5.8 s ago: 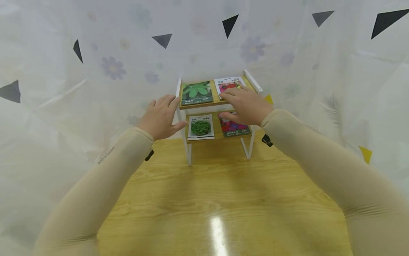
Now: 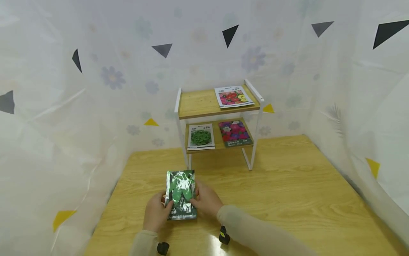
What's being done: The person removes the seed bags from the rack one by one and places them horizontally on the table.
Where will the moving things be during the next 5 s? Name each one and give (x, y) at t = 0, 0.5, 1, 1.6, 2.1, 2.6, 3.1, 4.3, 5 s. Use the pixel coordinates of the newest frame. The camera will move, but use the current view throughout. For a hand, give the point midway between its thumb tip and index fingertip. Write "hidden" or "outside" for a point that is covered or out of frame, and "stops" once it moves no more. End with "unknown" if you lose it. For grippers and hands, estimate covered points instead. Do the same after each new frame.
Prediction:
dark green seed packet with leaf picture: (181, 195) (175, 202) stops
left hand: (171, 197) (167, 203) (165, 205) (165, 205) (165, 205) (167, 204) (167, 205) (164, 201) (173, 186)
right hand: (194, 189) (188, 197) (184, 196) (184, 198) (184, 197) (185, 196) (185, 196) (190, 192) (232, 176)

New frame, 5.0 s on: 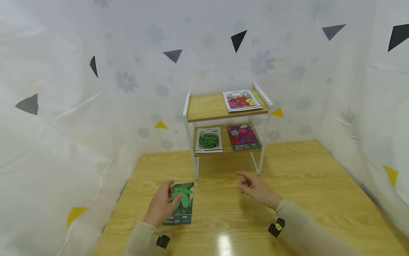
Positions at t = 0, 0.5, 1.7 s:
left hand: (181, 187) (190, 180) (225, 113)
right hand: (239, 179) (273, 159) (262, 104)

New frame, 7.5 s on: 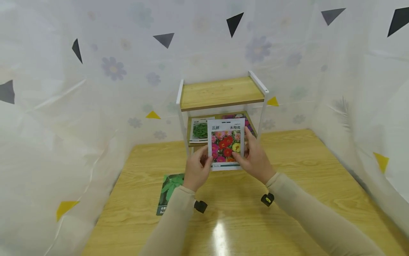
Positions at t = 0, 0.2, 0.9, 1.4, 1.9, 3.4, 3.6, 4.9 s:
white seed packet with colorful flowers: (226, 144) (224, 151) (214, 172) (208, 183) (207, 187) (205, 190) stops
left hand: (213, 150) (212, 157) (202, 175) (200, 187) (201, 197) (202, 201) stops
right hand: (241, 141) (239, 144) (224, 165) (218, 175) (215, 180) (213, 185) stops

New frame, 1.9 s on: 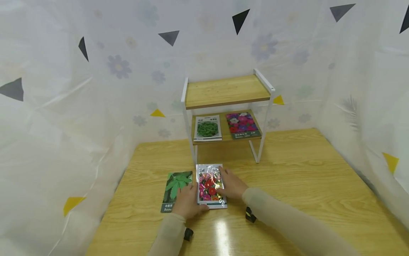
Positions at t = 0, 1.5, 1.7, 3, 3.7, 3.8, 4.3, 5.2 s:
left hand: (205, 195) (206, 199) (205, 200) (206, 199) (206, 199) (205, 198) (205, 198) (214, 166)
right hand: (219, 178) (217, 183) (217, 183) (217, 185) (218, 184) (218, 185) (219, 187) (223, 163)

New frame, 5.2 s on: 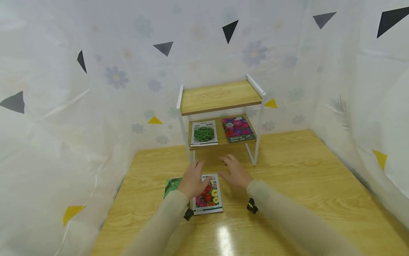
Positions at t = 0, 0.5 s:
left hand: (211, 169) (214, 146)
right hand: (220, 166) (219, 142)

